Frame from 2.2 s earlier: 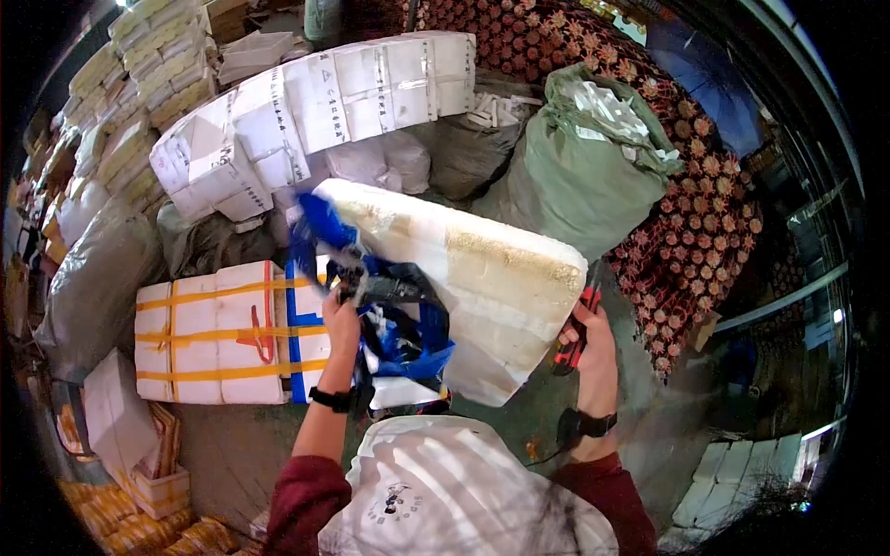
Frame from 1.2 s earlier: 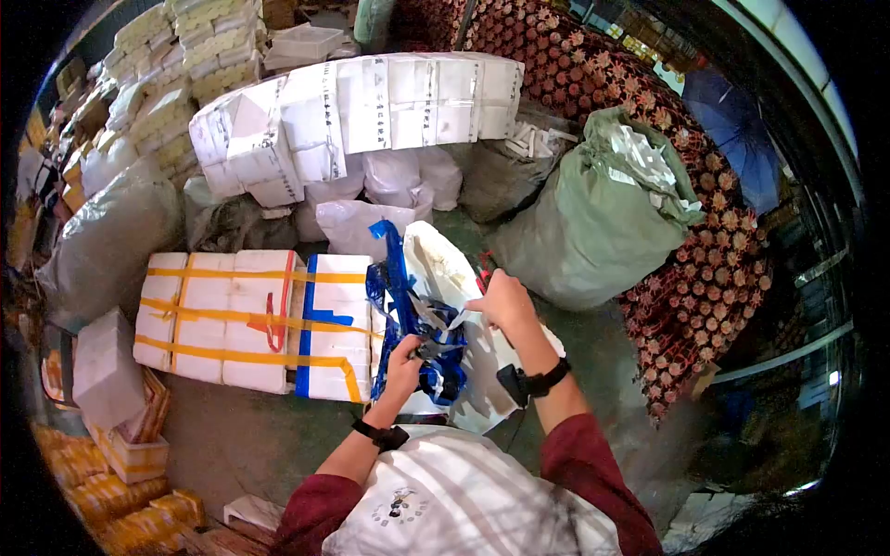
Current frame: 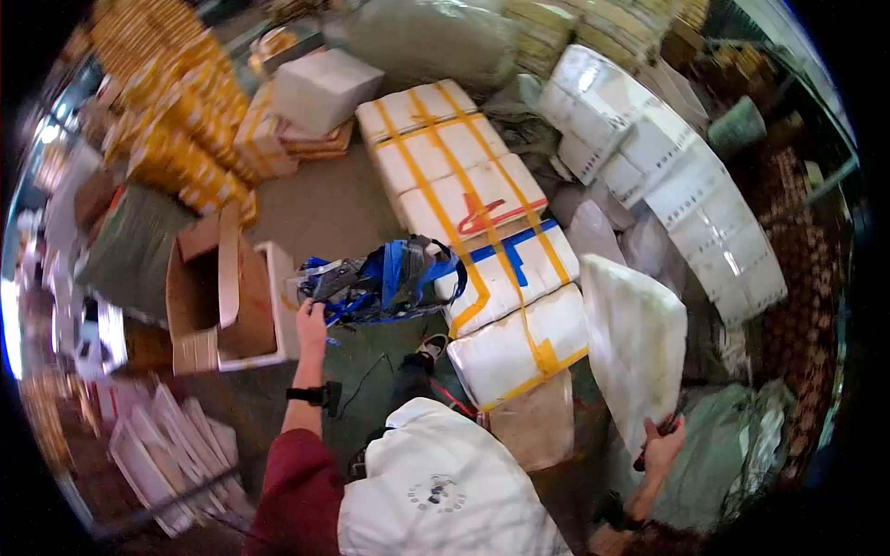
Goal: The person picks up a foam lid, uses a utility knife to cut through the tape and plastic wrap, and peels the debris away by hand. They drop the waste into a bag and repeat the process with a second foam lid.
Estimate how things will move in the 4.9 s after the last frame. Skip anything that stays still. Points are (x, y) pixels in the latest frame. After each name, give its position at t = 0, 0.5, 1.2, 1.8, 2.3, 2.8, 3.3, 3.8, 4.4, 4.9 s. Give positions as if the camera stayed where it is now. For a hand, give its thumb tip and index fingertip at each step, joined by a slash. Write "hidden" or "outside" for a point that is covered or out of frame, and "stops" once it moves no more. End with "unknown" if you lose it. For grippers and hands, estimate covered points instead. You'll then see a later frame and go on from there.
white foam lid: (634, 345) (440, 342) outside (117, 502) (141, 496) (164, 490) (148, 479) stops
bundle of blue and black tape: (378, 281) (308, 527) outside outside outside outside outside (142, 555) hidden (58, 436)
red and black utility knife: (659, 439) (515, 451) outside hidden hidden hidden hidden outside (186, 545) (179, 527)
left hand: (320, 305)/(323, 307) (305, 550)/(311, 553) outside outside outside outside outside outside unknown
right hand: (646, 422)/(673, 413) (514, 457)/(507, 449) outside outside (168, 555)/(161, 551) outside outside outside (182, 544)/(185, 544) (174, 524)/(178, 525)

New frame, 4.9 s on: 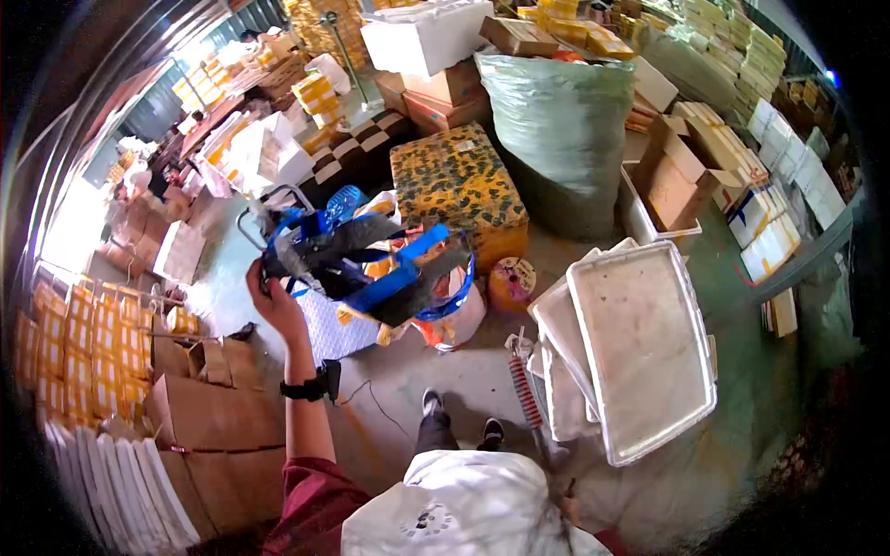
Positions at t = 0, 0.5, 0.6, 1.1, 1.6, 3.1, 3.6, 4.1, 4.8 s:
bundle of blue and black tape: (364, 267) (356, 234) (355, 222) (423, 278) (442, 284) (401, 263) stops
red and black utility knife: (570, 491) hidden hidden hidden hidden hidden hidden (539, 492) (530, 480)
left hand: (271, 278)/(262, 260) (287, 186)/(286, 176) (288, 187)/(286, 175) (403, 272)/(399, 267) (423, 273)/(426, 268) (365, 249)/(357, 244) (339, 251)/(341, 257) (361, 418)/(358, 426) (364, 407)/(372, 413)
right hand: (553, 494)/(556, 494) (505, 472)/(506, 477) (496, 470)/(500, 475) (494, 494)/(498, 497) (484, 464)/(490, 468) (471, 459)/(475, 464) (474, 465)/(479, 471) (508, 495)/(515, 498) (518, 490)/(523, 494)

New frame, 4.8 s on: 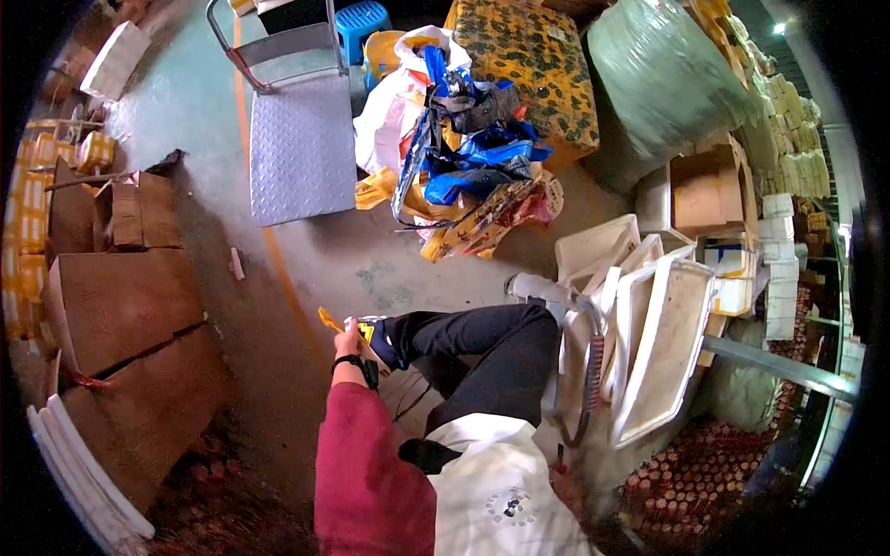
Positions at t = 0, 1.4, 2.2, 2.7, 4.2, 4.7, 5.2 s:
red and black utility knife: (560, 457) hidden (423, 525) hidden (687, 450) (709, 422) hidden
small scrap of yellow tape: (332, 321) (506, 106) hidden hidden hidden hidden hidden
left hand: (344, 319)/(352, 327) (513, 195)/(494, 191) (557, 515)/(556, 504) (604, 532)/(603, 525) (747, 390)/(745, 386) (733, 371)/(731, 369) (713, 344)/(711, 344)
right hand: (548, 467)/(550, 470) (447, 459)/(444, 463) (444, 523)/(441, 520) (509, 538)/(505, 536) (688, 446)/(686, 448) (711, 419)/(708, 421) (719, 411)/(717, 413)

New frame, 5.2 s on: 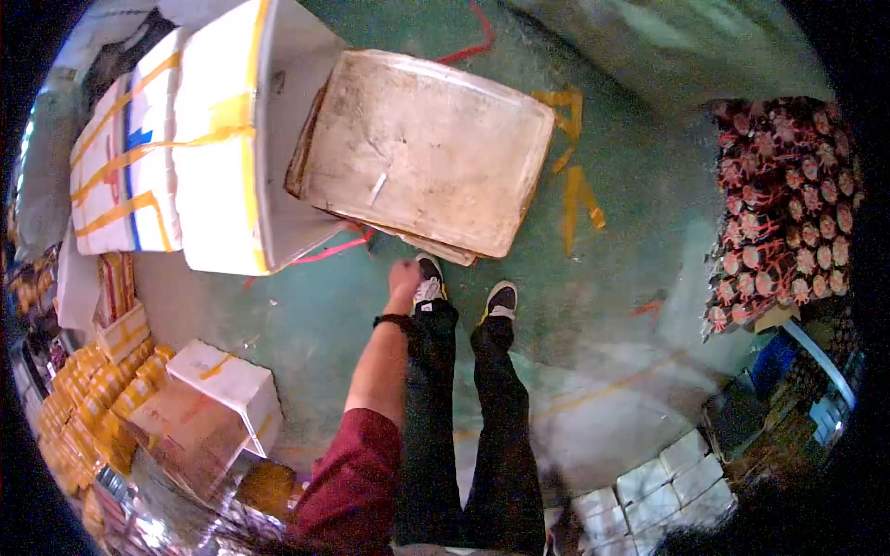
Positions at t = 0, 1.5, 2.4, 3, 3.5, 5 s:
red and black utility knife: hidden hidden (41, 406) hidden hidden (30, 315)
foam lid with yellow-taped edges: (423, 153) (278, 331) (164, 256) (151, 238) (149, 240) (150, 220)
long strip of yellow packing tape: hidden hidden (56, 412) hidden (28, 346) hidden

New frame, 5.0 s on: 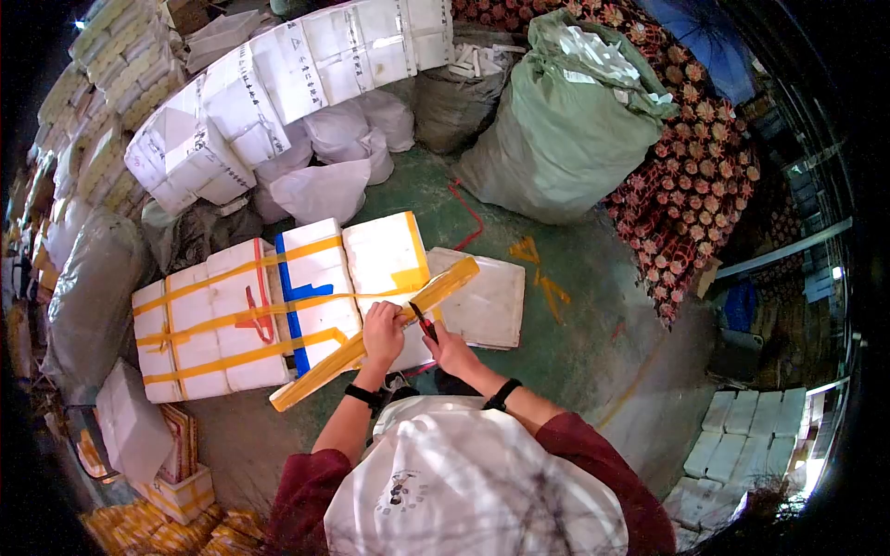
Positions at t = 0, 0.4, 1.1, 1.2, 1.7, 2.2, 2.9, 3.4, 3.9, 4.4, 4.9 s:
red and black utility knife: (424, 324) (423, 319) (441, 301) (430, 301) (410, 278) (410, 261) (400, 263) (401, 263) (424, 261) (389, 309) (410, 305)
foam lid with yellow-taped edges: (375, 334) (374, 330) (374, 322) (377, 322) (378, 324) (373, 314) (359, 317) (367, 333) (365, 337) (382, 328) (398, 325)
long strip of yellow packing tape: (364, 343) (367, 335) (388, 310) (391, 308) (365, 333) (335, 348) (325, 358) (339, 407) (339, 378) (367, 354) (328, 316)
left hand: (401, 317)/(398, 314) (399, 314)/(395, 310) (386, 303)/(385, 305) (389, 302)/(387, 304) (397, 324)/(402, 317) (352, 384)/(355, 378) (308, 358)/(317, 368) (322, 416)/(320, 413) (327, 380)/(326, 367) (350, 340)/(352, 334) (353, 319)/(335, 335)
right hand: (427, 338)/(435, 332) (425, 334)/(434, 327) (433, 314)/(438, 304) (428, 313)/(435, 302) (411, 295)/(421, 283) (409, 279)/(422, 270) (399, 278)/(410, 268) (401, 278)/(411, 267) (407, 283)/(410, 264) (380, 333)/(386, 322) (401, 332)/(408, 321)

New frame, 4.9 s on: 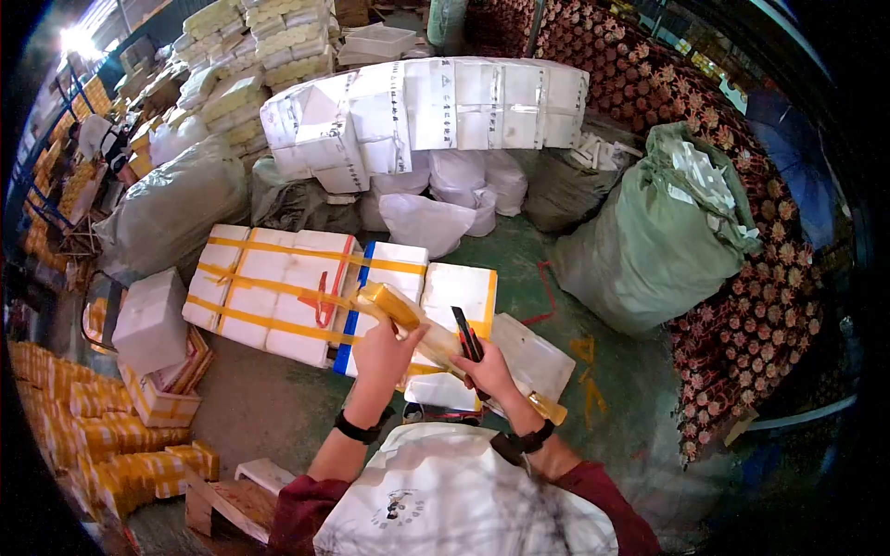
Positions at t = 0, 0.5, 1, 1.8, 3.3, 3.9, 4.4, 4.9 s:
red and black utility knife: (469, 339) (524, 354) (576, 376) (575, 375) (527, 318) (539, 327) (549, 328) (554, 335)
foam lid with yellow-taped edges: (452, 350) (493, 363) (481, 357) (480, 351) (477, 343) (478, 337) (477, 335) (483, 339)
long strip of yellow packing tape: (400, 317) (414, 353) (390, 358) (410, 338) (413, 339) (430, 329) (427, 342) (424, 345)
left hand: (420, 327)/(398, 335) (363, 308)/(372, 319) (339, 333)/(344, 331) (372, 307)/(381, 310) (384, 316)/(387, 307) (409, 274)/(404, 283) (393, 315)/(396, 320) (403, 306)/(396, 313)
right hand: (451, 358)/(461, 352) (511, 373)/(518, 370) (561, 387)/(561, 373) (559, 383)/(558, 369) (509, 342)/(526, 328) (515, 343)/(533, 331) (528, 349)/(544, 335) (536, 350)/(551, 337)

